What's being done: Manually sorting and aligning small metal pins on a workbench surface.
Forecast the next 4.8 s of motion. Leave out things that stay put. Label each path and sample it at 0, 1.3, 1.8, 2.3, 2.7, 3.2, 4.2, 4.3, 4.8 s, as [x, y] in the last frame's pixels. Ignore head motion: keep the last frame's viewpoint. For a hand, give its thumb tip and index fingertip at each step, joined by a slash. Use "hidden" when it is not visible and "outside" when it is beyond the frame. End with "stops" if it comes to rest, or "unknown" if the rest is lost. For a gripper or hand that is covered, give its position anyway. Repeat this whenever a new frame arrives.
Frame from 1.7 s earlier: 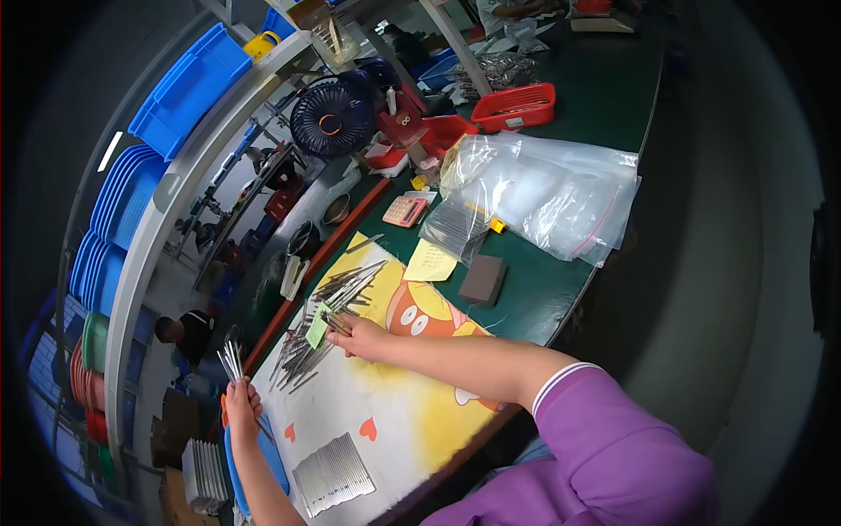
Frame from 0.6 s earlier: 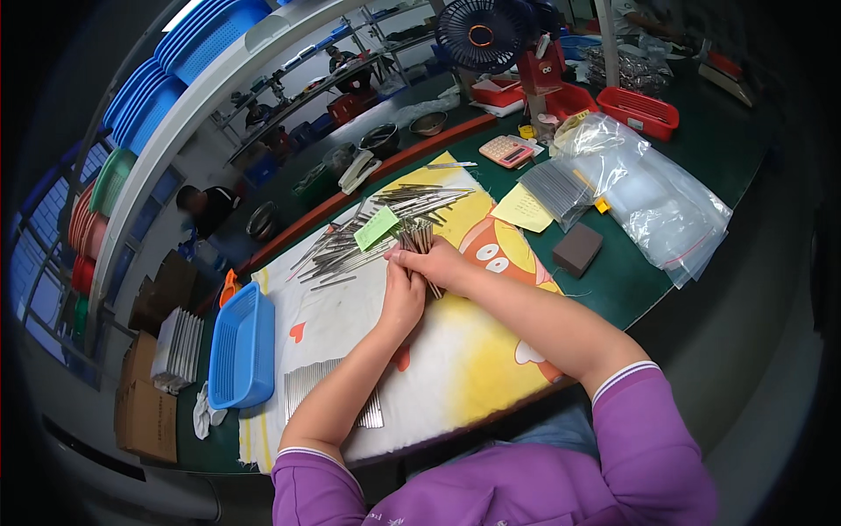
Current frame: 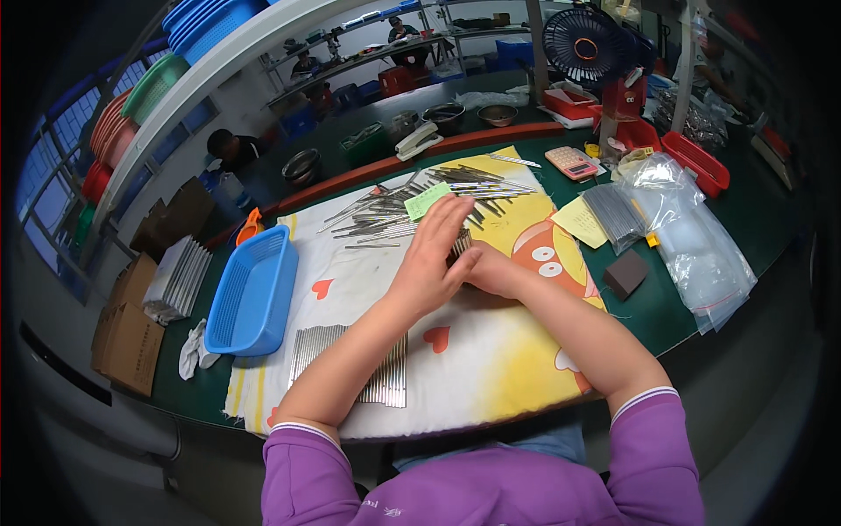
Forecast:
bundle of metal pins: [459, 246] [464, 282] [481, 319] [479, 317] [484, 313] [487, 312] [490, 320] stops
left hand: [472, 249]/[465, 199] [456, 295]/[450, 263] [481, 332]/[458, 280] [446, 295]/[441, 263] [453, 296]/[439, 260] [456, 304]/[446, 267] [448, 286]/[442, 254] [444, 285]/[439, 254] [438, 281]/[433, 250]
right hand: [440, 270]/[437, 264] [466, 300]/[465, 261] [485, 372]/[480, 318] [478, 299]/[478, 261] [478, 264]/[478, 238] [501, 212]/[474, 218] [575, 292]/[570, 286] [572, 294]/[567, 287] [566, 293]/[561, 285]

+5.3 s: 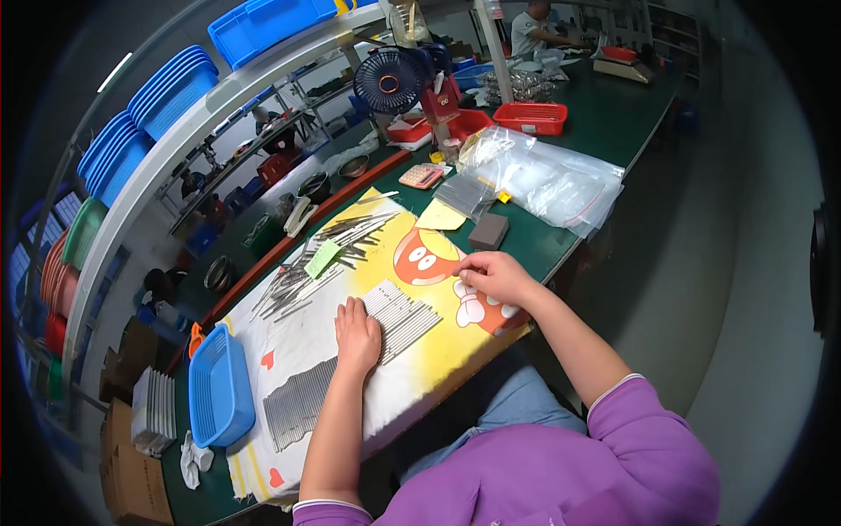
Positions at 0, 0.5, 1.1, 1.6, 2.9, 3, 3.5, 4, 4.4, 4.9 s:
bundle of metal pins: [397, 320] [397, 320] [397, 320] [397, 320] [361, 285] [360, 283] [357, 285] [359, 286] [356, 289] [347, 284]
left hand: [369, 318]/[356, 300] [373, 322]/[357, 302] [378, 315]/[357, 297] [375, 311]/[362, 289] [368, 307]/[364, 303] [368, 306]/[363, 303] [362, 303]/[362, 302] [363, 304]/[362, 302] [367, 305]/[363, 303] [361, 300]/[358, 300]
right hand: [462, 278]/[457, 275] [464, 283]/[459, 278] [410, 277]/[404, 276] [398, 281]/[395, 277] [392, 282]/[394, 276] [390, 278]/[392, 273] [413, 291]/[408, 287] [409, 288]/[405, 284] [390, 278]/[391, 274] [413, 295]/[410, 292]

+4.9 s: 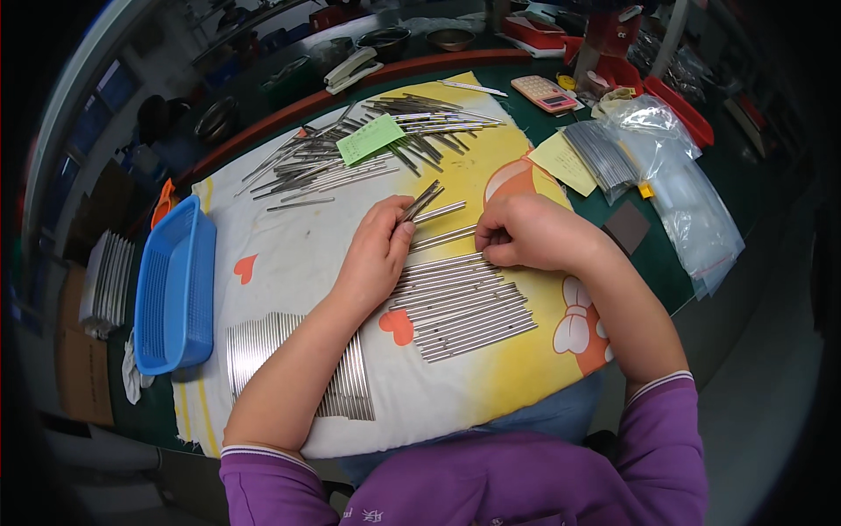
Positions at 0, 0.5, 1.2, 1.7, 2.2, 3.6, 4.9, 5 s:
bundle of metal pins: [413, 210] [423, 231] [425, 230] [418, 219] [417, 220] [416, 220] [432, 234] [422, 221]
left hand: [410, 226]/[405, 223] [419, 241]/[414, 233] [424, 245]/[421, 230] [413, 231]/[422, 215] [421, 234]/[416, 219] [421, 233]/[420, 216] [431, 248]/[431, 225] [423, 241]/[424, 219]
right hand: [491, 255]/[487, 247] [470, 218]/[472, 210] [469, 222]/[471, 207] [493, 255]/[486, 249] [503, 268]/[498, 260] [499, 275]/[494, 264] [488, 233]/[481, 216] [504, 254]/[490, 237]

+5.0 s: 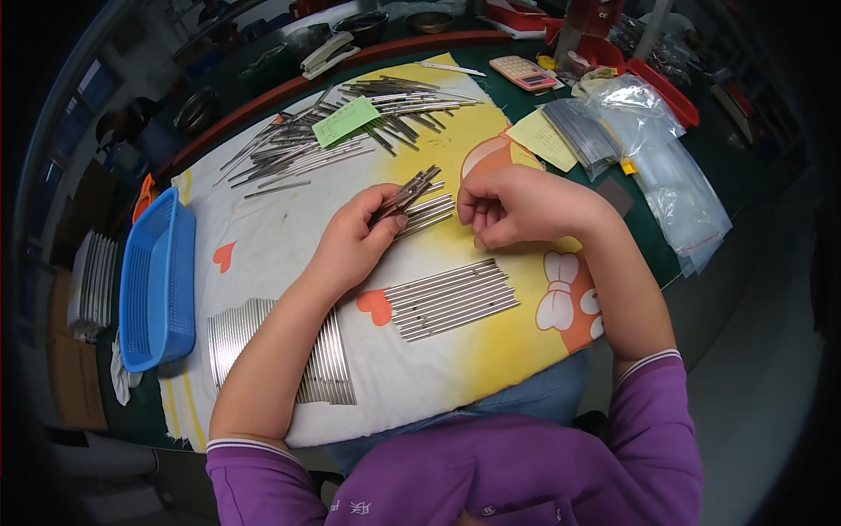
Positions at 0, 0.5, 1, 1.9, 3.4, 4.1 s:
bundle of metal pins: [399, 199] [396, 195] [395, 195] [414, 218] [362, 188] [335, 197]
left hand: [402, 220]/[403, 198] [398, 215]/[397, 195] [397, 215]/[395, 195] [413, 234]/[408, 213] [388, 187]/[383, 175] [341, 168]/[338, 174]
right hand: [484, 230]/[470, 213] [492, 252]/[477, 239] [496, 264]/[482, 254] [466, 231]/[465, 203] [412, 214]/[414, 198] [488, 281]/[485, 268]

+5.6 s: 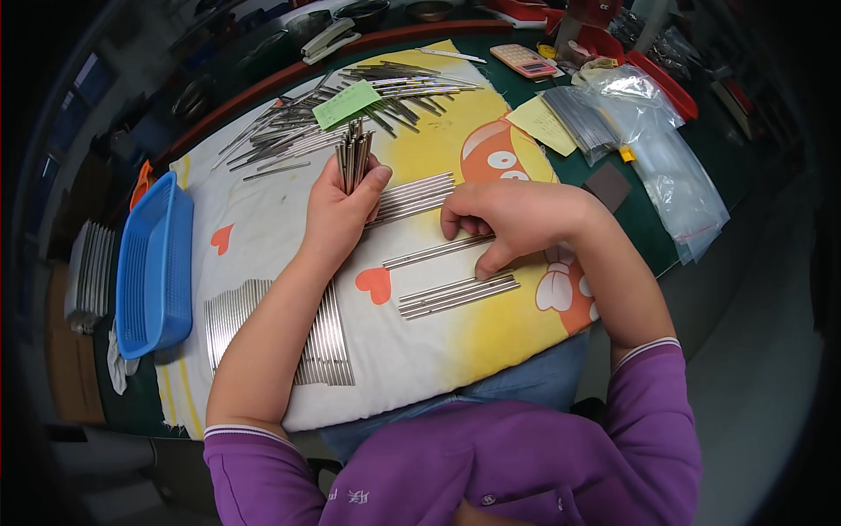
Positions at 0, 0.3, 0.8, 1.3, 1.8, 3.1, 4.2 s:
bundle of metal pins: [355, 164] [354, 165] [359, 168] [371, 166] [373, 161] [340, 156] [404, 175]
left hand: [385, 167]/[375, 170] [384, 167]/[374, 170] [389, 170]/[381, 172] [399, 170]/[389, 173] [401, 167]/[397, 162] [359, 143]/[361, 143] [407, 174]/[373, 114]
right hand: [483, 272]/[458, 232] [475, 262]/[452, 223] [502, 286]/[498, 263] [509, 276]/[505, 262] [420, 162]/[425, 158] [462, 224]/[461, 204] [381, 214]/[371, 185]

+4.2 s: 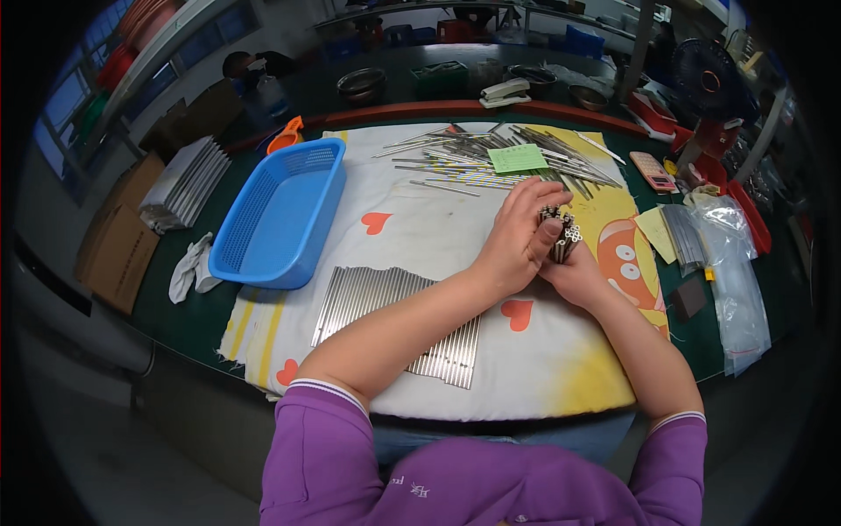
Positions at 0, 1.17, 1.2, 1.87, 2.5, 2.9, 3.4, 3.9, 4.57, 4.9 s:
bundle of metal pins: [559, 238] [523, 243] [525, 244] [558, 244] [584, 469] [587, 470] [591, 465] [643, 402] [639, 317] [661, 321]
left hand: [570, 239]/[555, 182] [561, 263]/[556, 254] [564, 267]/[560, 257] [606, 284]/[597, 280] [600, 488]/[601, 483] [601, 486]/[606, 482] [604, 483]/[606, 477] [644, 338]/[644, 376] [631, 374]/[643, 382] [621, 378]/[623, 347]
right hand: [525, 262]/[523, 235] [502, 282]/[502, 252] [502, 281]/[503, 251] [532, 302]/[529, 275] [571, 477]/[576, 465] [573, 478]/[577, 469] [576, 474]/[582, 464] [621, 454]/[658, 389] [628, 292]/[632, 296] [630, 320]/[632, 315]

